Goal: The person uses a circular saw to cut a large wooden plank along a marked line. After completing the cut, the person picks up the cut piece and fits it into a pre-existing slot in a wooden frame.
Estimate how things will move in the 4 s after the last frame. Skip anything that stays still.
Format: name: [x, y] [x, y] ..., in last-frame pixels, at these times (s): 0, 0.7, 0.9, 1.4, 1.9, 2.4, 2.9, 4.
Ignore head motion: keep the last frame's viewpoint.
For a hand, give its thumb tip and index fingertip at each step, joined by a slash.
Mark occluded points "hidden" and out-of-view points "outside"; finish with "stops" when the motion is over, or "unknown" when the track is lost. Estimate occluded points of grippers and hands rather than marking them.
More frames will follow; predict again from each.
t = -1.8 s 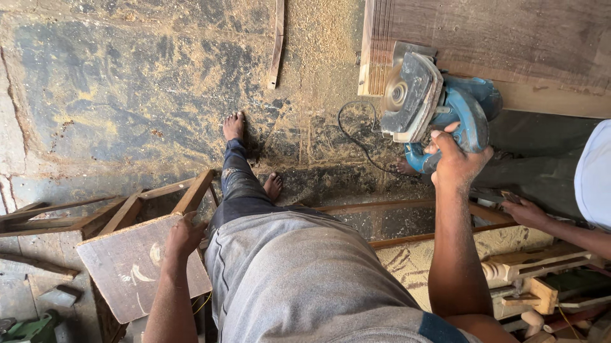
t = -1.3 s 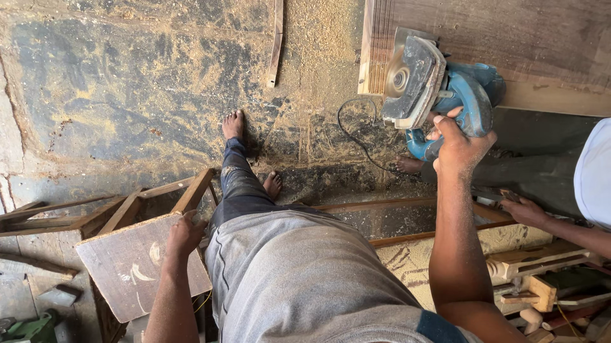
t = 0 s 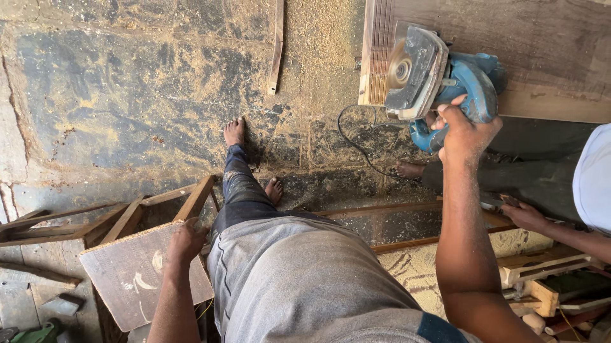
blue circular saw: [444, 86] [422, 73] [422, 72] [432, 65] [441, 56] [443, 44] [440, 37] [436, 19]
left hand: [207, 225]/[196, 218] [197, 232]/[185, 223] [197, 231]/[183, 223] [196, 230]/[186, 223] [194, 231]/[188, 228] [193, 232]/[186, 234] [191, 236]/[181, 230] [186, 242]/[176, 234]
right hand: [445, 107]/[452, 104] [428, 92]/[434, 89] [428, 90]/[434, 86] [437, 81]/[446, 78] [446, 73]/[456, 70] [448, 59]/[458, 56] [447, 49]/[459, 46] [446, 21]/[461, 12]

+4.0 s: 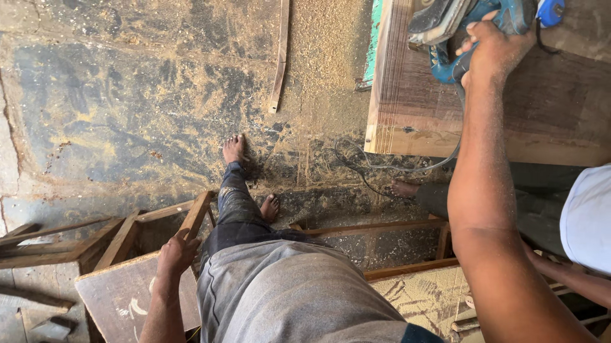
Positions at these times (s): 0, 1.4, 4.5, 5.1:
blue circular saw: [466, 21] [471, 12] outside [472, 246]
left hand: [198, 239]/[189, 230] [202, 244]/[193, 236] [163, 280]/[152, 267] [163, 249]/[156, 234]
right hand: [476, 24]/[494, 15] outside outside [496, 283]/[498, 277]

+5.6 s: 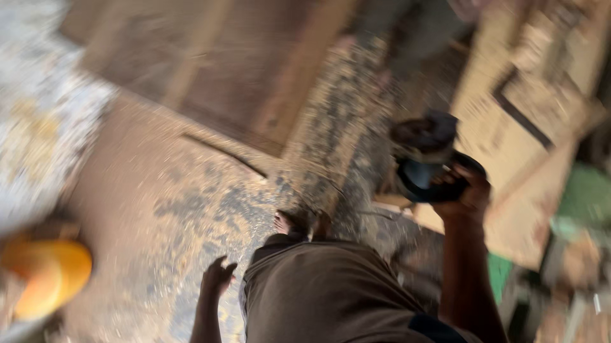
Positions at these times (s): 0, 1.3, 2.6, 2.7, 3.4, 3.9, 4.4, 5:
blue circular saw: [434, 157] [533, 256] [533, 235] [534, 235] [529, 238] [529, 239] [541, 233] [541, 233]
left hand: [238, 261]/[225, 253] [268, 211]/[259, 194] [290, 209]/[277, 197] [290, 210]/[277, 197] [295, 208]/[282, 195] [300, 209]/[286, 197] [302, 219]/[288, 209] [302, 227]/[286, 219]
right hand: [462, 165]/[464, 167] [527, 281]/[527, 282] [530, 263]/[529, 253] [533, 265]/[529, 253] [523, 275]/[508, 259] [534, 283]/[519, 276] [538, 270]/[517, 263] [543, 279]/[526, 271]

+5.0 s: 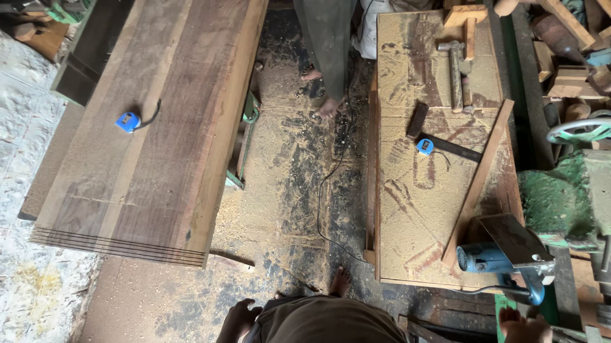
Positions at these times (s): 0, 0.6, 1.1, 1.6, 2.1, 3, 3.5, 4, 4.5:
left hand: [264, 307]/[253, 301] [259, 304]/[252, 297] [243, 337]/[232, 330] outside/[231, 339] outside outside [241, 342]/[232, 340] [235, 335]/[228, 336] [224, 326]/[218, 324]
right hand: [540, 313]/[520, 306] [515, 325]/[497, 321] [466, 288]/[464, 295] [386, 273]/[391, 274] [378, 295]/[383, 296] [365, 255]/[370, 257] [350, 242]/[356, 242] [357, 234]/[363, 234] [348, 239]/[357, 234]

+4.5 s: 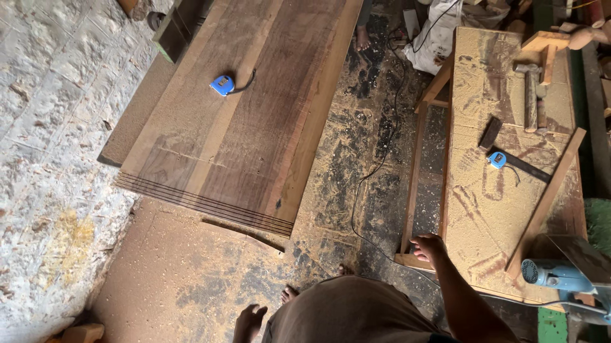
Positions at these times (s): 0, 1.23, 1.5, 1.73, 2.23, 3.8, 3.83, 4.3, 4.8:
turned wooden leg with mortise slot: hidden hidden hidden hidden hidden hidden hidden [392, 36] [357, 86]
left hand: [269, 303]/[258, 301] [258, 309]/[247, 308] [261, 309]/[252, 307] [263, 313]/[254, 311] [262, 313]/[252, 310] [247, 300]/[239, 300] [247, 302]/[239, 302] [249, 314]/[242, 317] [235, 223]/[228, 208]
right hand: [408, 237]/[414, 234] [392, 245]/[405, 238] [389, 247]/[402, 239] stops

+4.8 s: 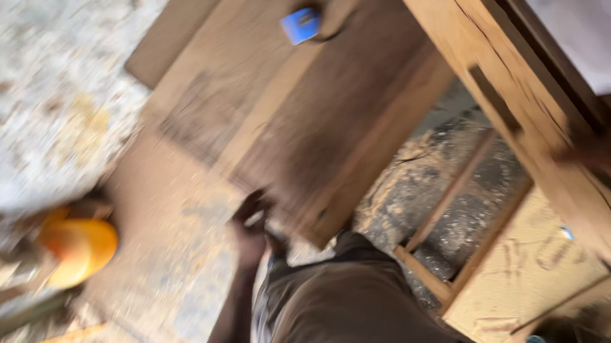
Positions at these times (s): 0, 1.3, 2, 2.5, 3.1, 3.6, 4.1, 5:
turned wooden leg with mortise slot: [511, 100] [236, 215] [235, 223] [236, 219] [237, 221] [230, 224] [233, 228] [235, 228]
left hand: [269, 207]/[267, 187] [194, 185]/[213, 176] [197, 190]/[219, 188] [202, 192]/[221, 193] [198, 196]/[218, 197] [192, 201]/[207, 199] stops
right hand: [543, 153]/[575, 101] [330, 295]/[340, 276] [338, 299]/[344, 296] [339, 292]/[345, 285] [339, 298]/[344, 295] [332, 300]/[341, 291] [332, 303]/[342, 299] [334, 302]/[343, 298]

